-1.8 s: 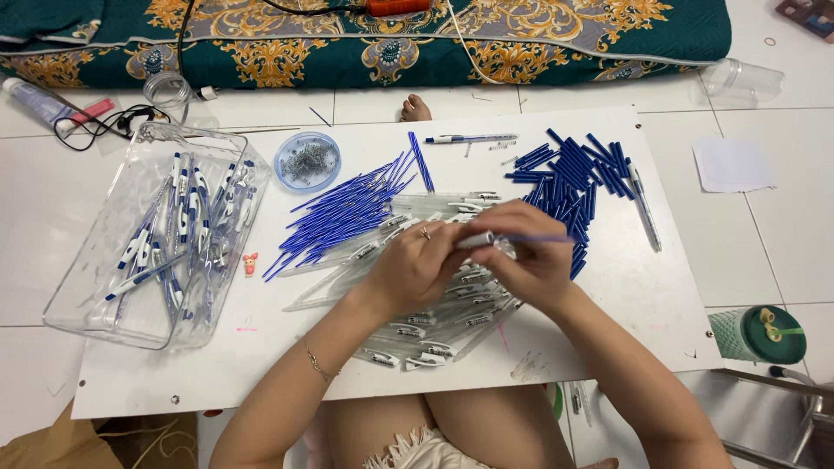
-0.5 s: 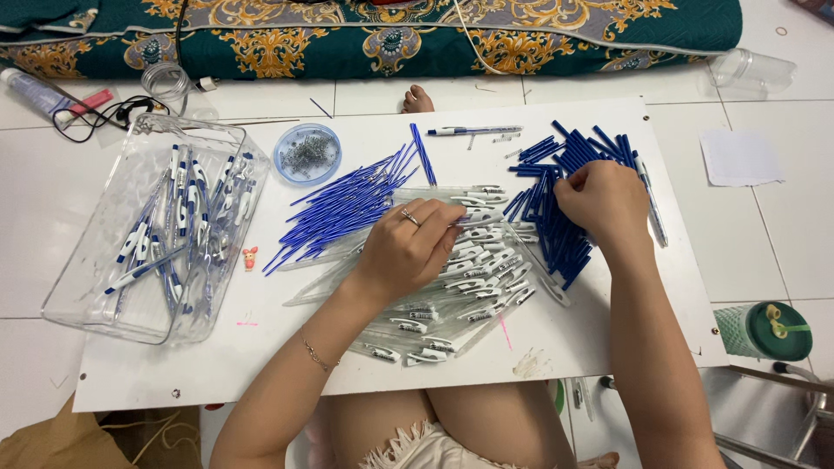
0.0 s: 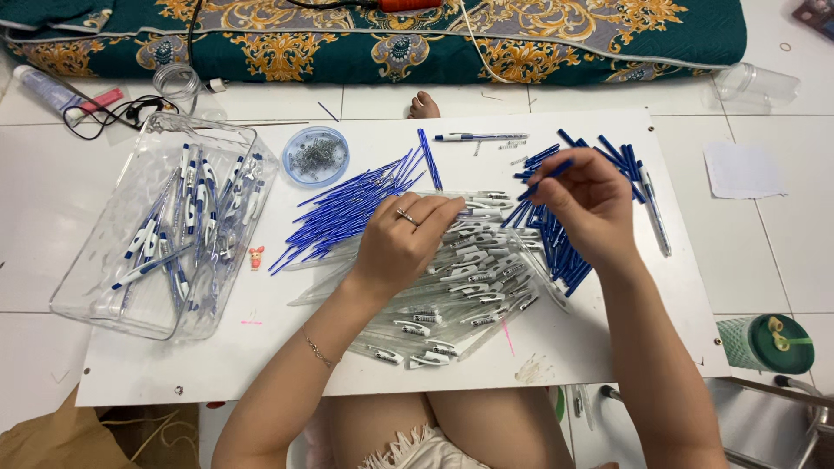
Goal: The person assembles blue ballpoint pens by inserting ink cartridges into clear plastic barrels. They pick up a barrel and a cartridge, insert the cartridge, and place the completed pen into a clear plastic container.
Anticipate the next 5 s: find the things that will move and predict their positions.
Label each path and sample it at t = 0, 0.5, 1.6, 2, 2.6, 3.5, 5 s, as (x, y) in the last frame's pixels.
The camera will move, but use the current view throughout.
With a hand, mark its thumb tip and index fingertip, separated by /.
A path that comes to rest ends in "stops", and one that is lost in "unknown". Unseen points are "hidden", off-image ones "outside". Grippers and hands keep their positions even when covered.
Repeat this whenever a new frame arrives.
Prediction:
clear pen barrel with white clip: (440, 211) (445, 210) (452, 207) (450, 206) (435, 195) hidden hidden
dark blue pen plunger tube: (545, 180) (529, 198) (523, 206) (507, 200) hidden hidden hidden
left hand: (451, 210)/(464, 204) (447, 208)/(457, 198) (447, 208)/(461, 197) (442, 207)/(460, 192) (427, 193)/(439, 188) (352, 195)/(354, 191) (433, 212)/(433, 209)
right hand: (538, 184)/(541, 165) (523, 198)/(528, 190) (509, 208)/(517, 199) (511, 204)/(506, 187) (499, 201)/(496, 190) (518, 173)/(517, 155) (470, 205)/(465, 208)

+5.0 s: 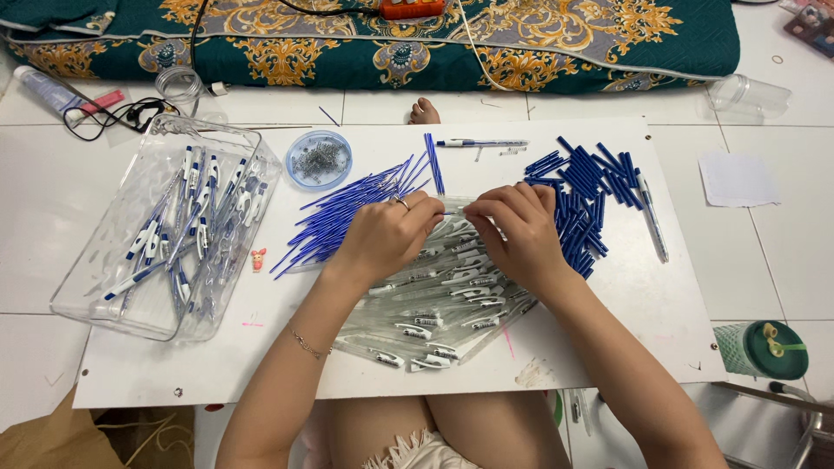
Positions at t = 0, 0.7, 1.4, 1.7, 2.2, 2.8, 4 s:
clear pen barrel with white clip: hidden hidden hidden (465, 201) (473, 200) (573, 171) (469, 229)
left hand: (436, 215)/(436, 212) (439, 215)/(438, 214) (443, 218)/(440, 213) (435, 214)/(433, 216) (433, 214)/(429, 216) (435, 216)/(432, 220) (478, 284)/(463, 269)
right hand: (472, 209)/(467, 211) (473, 207)/(469, 211) (482, 197)/(470, 191) (498, 205)/(485, 194) (504, 195)/(491, 188) (558, 166)/(575, 140) (502, 232)/(525, 190)

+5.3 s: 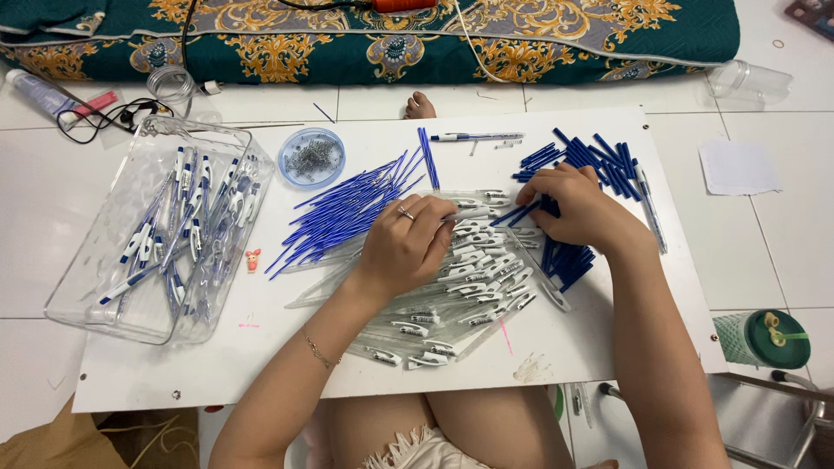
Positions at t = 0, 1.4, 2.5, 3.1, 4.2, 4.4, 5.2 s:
clear pen barrel with white clip: (430, 219) (438, 203) (353, 146) hidden hidden hidden hidden
dark blue pen plunger tube: (516, 212) (501, 198) hidden hidden hidden hidden hidden
left hand: (452, 220)/(456, 211) (428, 202)/(444, 198) (346, 155)/(361, 151) (201, 198)/(191, 207) (348, 179)/(336, 183) (350, 181)/(347, 179) (419, 215)/(432, 207)
right hand: (533, 218)/(524, 209) (513, 195)/(509, 192) (501, 199)/(494, 184) (530, 209)/(520, 205) (514, 167)/(503, 152) (514, 169)/(510, 160) (464, 206)/(459, 207)

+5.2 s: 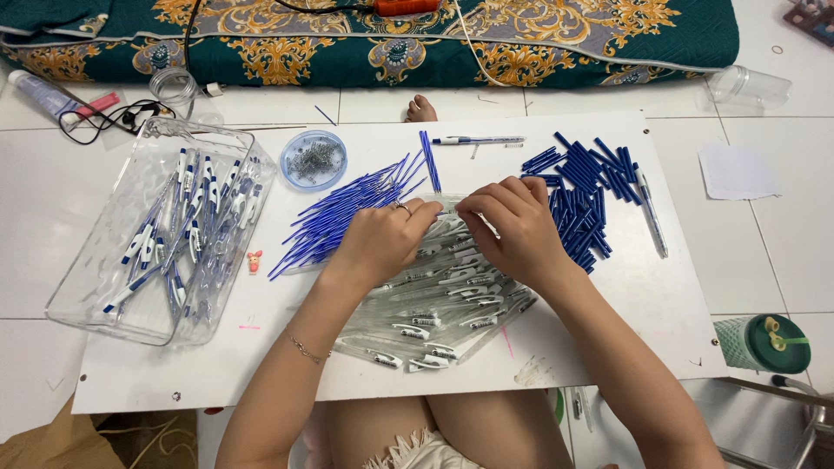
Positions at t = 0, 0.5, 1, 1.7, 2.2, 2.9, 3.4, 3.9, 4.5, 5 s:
thin blue ink cartridge: (424, 215) (429, 217) (413, 193) (409, 192) (417, 202) (450, 208) (380, 214) hidden hidden hidden
clear pen barrel with white clip: hidden hidden hidden hidden (492, 196) (490, 188) (405, 205) (411, 211) (421, 206) (421, 212)
dark blue pen plunger tube: hidden hidden hidden hidden hidden hidden hidden (530, 219) (527, 168) (488, 201)
left hand: (421, 218)/(433, 210) (439, 225)/(435, 209) (421, 216)/(421, 214) (406, 207)/(403, 202) (416, 206)/(415, 207) (435, 224)/(447, 196) (430, 213)/(434, 187) (399, 193)/(417, 183) (441, 204)/(447, 187) (437, 207)/(443, 207)
right hand: (465, 209)/(461, 210) (460, 216)/(457, 193) (512, 190)/(502, 181) (470, 204)/(469, 202) (489, 187)/(484, 173) (487, 189)/(486, 185) (491, 193)/(483, 206) (535, 226)/(528, 220) (524, 168)/(525, 166) (505, 196)/(492, 202)

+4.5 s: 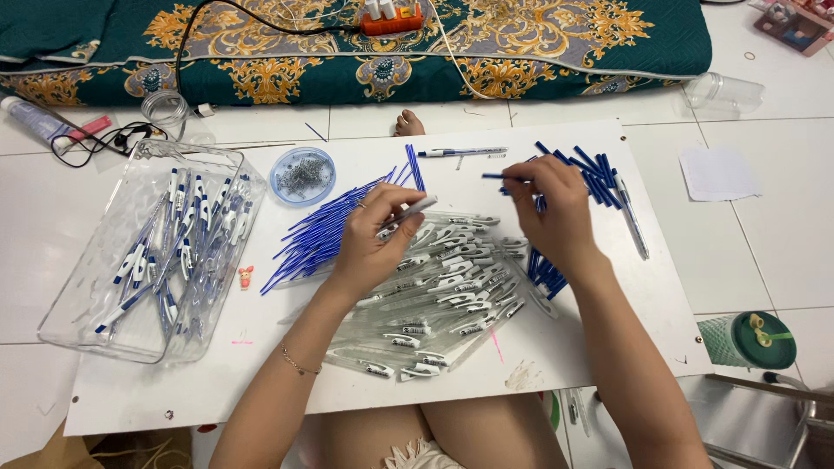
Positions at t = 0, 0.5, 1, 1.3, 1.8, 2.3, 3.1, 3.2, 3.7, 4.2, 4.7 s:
clear pen barrel with white clip: (404, 215) (404, 221) (408, 228) (404, 224) (406, 226) (299, 255) (140, 298) stops
dark blue pen plunger tube: (506, 176) (468, 209) (464, 227) (458, 219) (453, 225) hidden hidden hidden hidden hidden hidden
thin blue ink cartridge: hidden hidden hidden hidden hidden hidden hidden hidden hidden (378, 209) (408, 213)
left hand: (424, 213)/(429, 196) (421, 216)/(426, 215) (432, 226)/(432, 233) (416, 213)/(418, 219) (415, 213)/(415, 221) (209, 227)/(169, 207) (355, 211)/(360, 204) (357, 210)/(359, 205) (360, 219)/(356, 220) (380, 208)/(376, 205) (401, 216)/(398, 216)
right hand: (503, 177)/(503, 175) (484, 203)/(472, 209) (462, 222)/(454, 214) (467, 216)/(463, 212) (459, 221)/(452, 218) (523, 183)/(511, 176) (504, 178)/(500, 161) (505, 178)/(504, 162) (499, 189)/(498, 184) (480, 190)/(476, 190) (458, 204)/(455, 206)

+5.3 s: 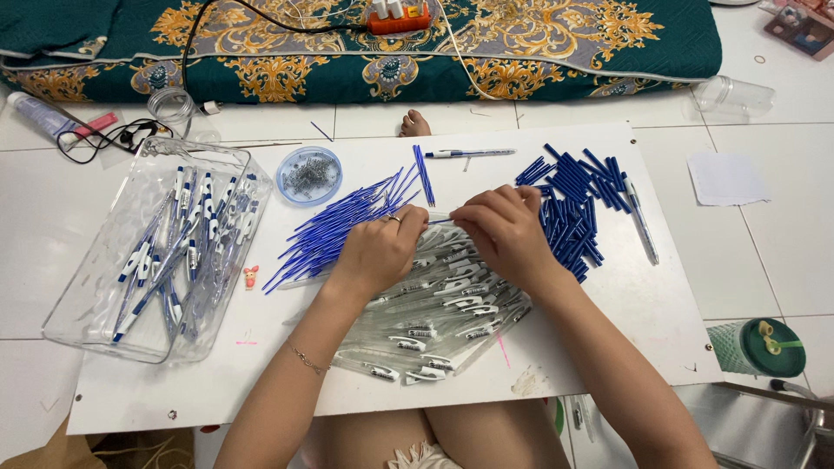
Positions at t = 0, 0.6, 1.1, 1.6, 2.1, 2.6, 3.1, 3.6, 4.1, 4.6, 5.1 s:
clear pen barrel with white clip: hidden (462, 222) (462, 222) (462, 222) (455, 233) (498, 216) (458, 229) (472, 251) (443, 215) (438, 210) (434, 210)
dark blue pen plunger tube: hidden hidden (537, 203) (500, 224) (505, 224) (507, 212) (502, 226) (497, 244) (521, 194) (515, 198) (509, 197)
left hand: (415, 223)/(418, 226) (411, 220)/(434, 206) (403, 221)/(425, 203) (403, 224)/(417, 211) (403, 224)/(417, 211) (409, 220)/(419, 213) (424, 229)/(437, 228) (465, 267)/(452, 210) (440, 231)/(453, 221) (414, 216)/(433, 207) (409, 214)/(426, 204)
right hand: (458, 215)/(453, 213) (539, 203)/(550, 197) (526, 197)/(532, 192) (483, 232)/(474, 223) (484, 235)/(479, 225) (480, 218)/(479, 200) (457, 228)/(455, 223) (463, 261)/(471, 249) (521, 198)/(492, 184) (535, 193)/(516, 188) (527, 193)/(512, 186)

